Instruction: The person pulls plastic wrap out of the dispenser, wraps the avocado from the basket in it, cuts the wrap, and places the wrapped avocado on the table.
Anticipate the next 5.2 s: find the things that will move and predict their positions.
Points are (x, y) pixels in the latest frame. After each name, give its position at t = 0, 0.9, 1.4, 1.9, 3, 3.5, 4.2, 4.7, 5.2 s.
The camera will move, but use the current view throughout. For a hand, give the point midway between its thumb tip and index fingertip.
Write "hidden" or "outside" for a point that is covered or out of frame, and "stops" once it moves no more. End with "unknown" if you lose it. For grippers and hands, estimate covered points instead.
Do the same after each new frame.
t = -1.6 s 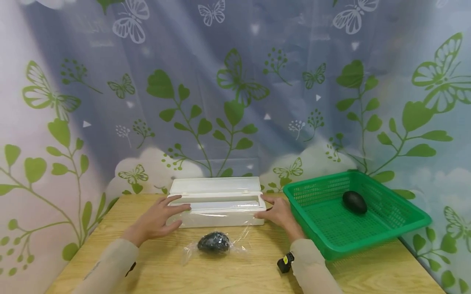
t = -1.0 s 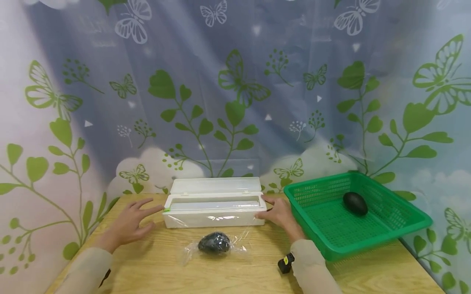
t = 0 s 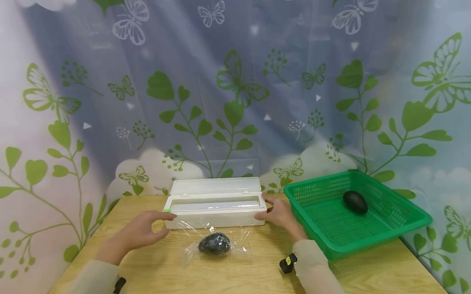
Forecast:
dark avocado in plastic wrap: (214, 243) (216, 242) (219, 241) (222, 251) (221, 248) (220, 244) (222, 244) (225, 242) (226, 244)
left hand: (177, 219) (215, 235) (218, 235) (219, 244) (220, 238) (220, 237) (221, 237) (223, 230) (224, 228)
right hand: (258, 201) (229, 229) (224, 235) (227, 244) (225, 238) (221, 237) (225, 234) (224, 232) (229, 235)

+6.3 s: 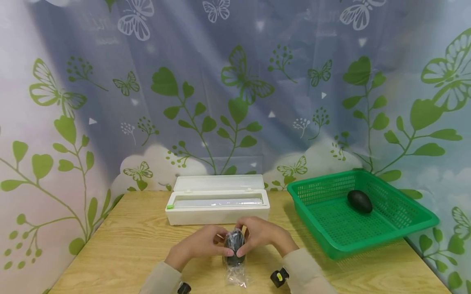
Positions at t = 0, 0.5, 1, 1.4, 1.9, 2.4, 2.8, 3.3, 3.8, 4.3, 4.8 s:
dark avocado in plastic wrap: (235, 247) (234, 246) (232, 238) (232, 231) (228, 225) (231, 231) (233, 244) (234, 253) stops
left hand: (234, 241) (232, 241) (231, 233) (232, 226) (229, 221) (229, 219) (229, 225) (228, 229) (231, 221) (229, 221) (232, 234)
right hand: (237, 238) (233, 237) (231, 231) (230, 228) (232, 209) (233, 216) (233, 230) (237, 229) (235, 229) (234, 224) (239, 231)

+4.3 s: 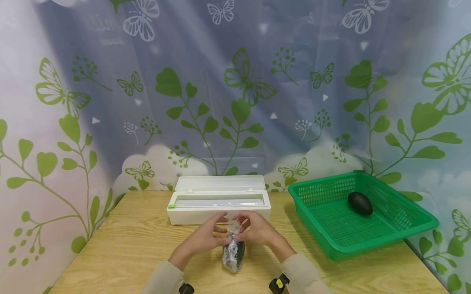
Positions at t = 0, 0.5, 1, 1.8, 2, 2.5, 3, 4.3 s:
left hand: (231, 221) (233, 234) (231, 235) (230, 233) (229, 233) (230, 234) (231, 236) (232, 228)
right hand: (235, 224) (240, 231) (239, 227) (235, 235) (235, 237) (237, 235) (237, 236) (235, 230)

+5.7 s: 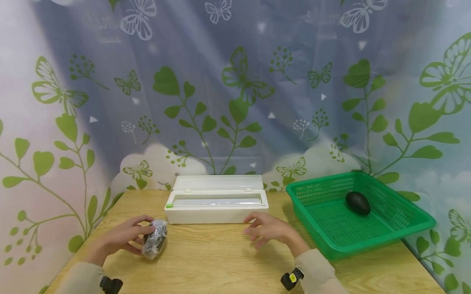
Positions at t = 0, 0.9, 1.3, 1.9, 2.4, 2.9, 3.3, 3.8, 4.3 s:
dark avocado in plastic wrap: (155, 239) (121, 243) (122, 243) (135, 246) stops
left hand: (160, 220) (131, 225) (134, 225) (137, 224) (145, 211) (174, 201) (184, 201) (184, 199) (185, 196)
right hand: (244, 222) (247, 224) (249, 224) (250, 223) (252, 207) (254, 194) (251, 196) (251, 193) (252, 191)

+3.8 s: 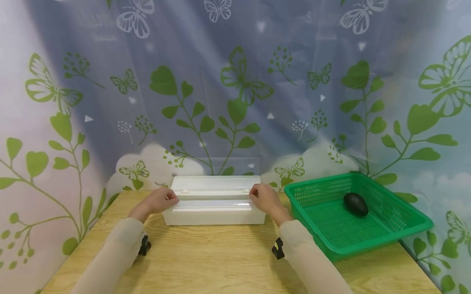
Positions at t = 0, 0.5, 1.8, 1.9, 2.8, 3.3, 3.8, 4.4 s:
clear plastic wrap sheet: (214, 203) (214, 202) (214, 198) (214, 197) (213, 189) (212, 184) (213, 179) (213, 174)
left hand: (181, 200) (182, 197) (180, 189) (180, 188) (176, 174) (173, 165) (172, 154) (170, 141)
right hand: (249, 194) (250, 192) (250, 188) (250, 186) (252, 172) (252, 162) (254, 153) (256, 141)

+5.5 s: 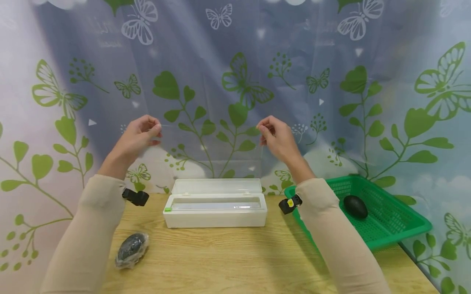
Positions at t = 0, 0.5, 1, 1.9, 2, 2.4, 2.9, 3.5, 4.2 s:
clear plastic wrap sheet: (212, 166) (212, 174) (211, 191) (210, 241) (209, 245) (211, 247) (212, 251) (213, 255) (214, 257)
left hand: (166, 129) (160, 145) (158, 173) (161, 243) (162, 251) (167, 261) (171, 271) (163, 286) (163, 292)
right hand: (257, 129) (256, 148) (259, 170) (252, 244) (251, 250) (251, 263) (255, 275) (261, 292) outside

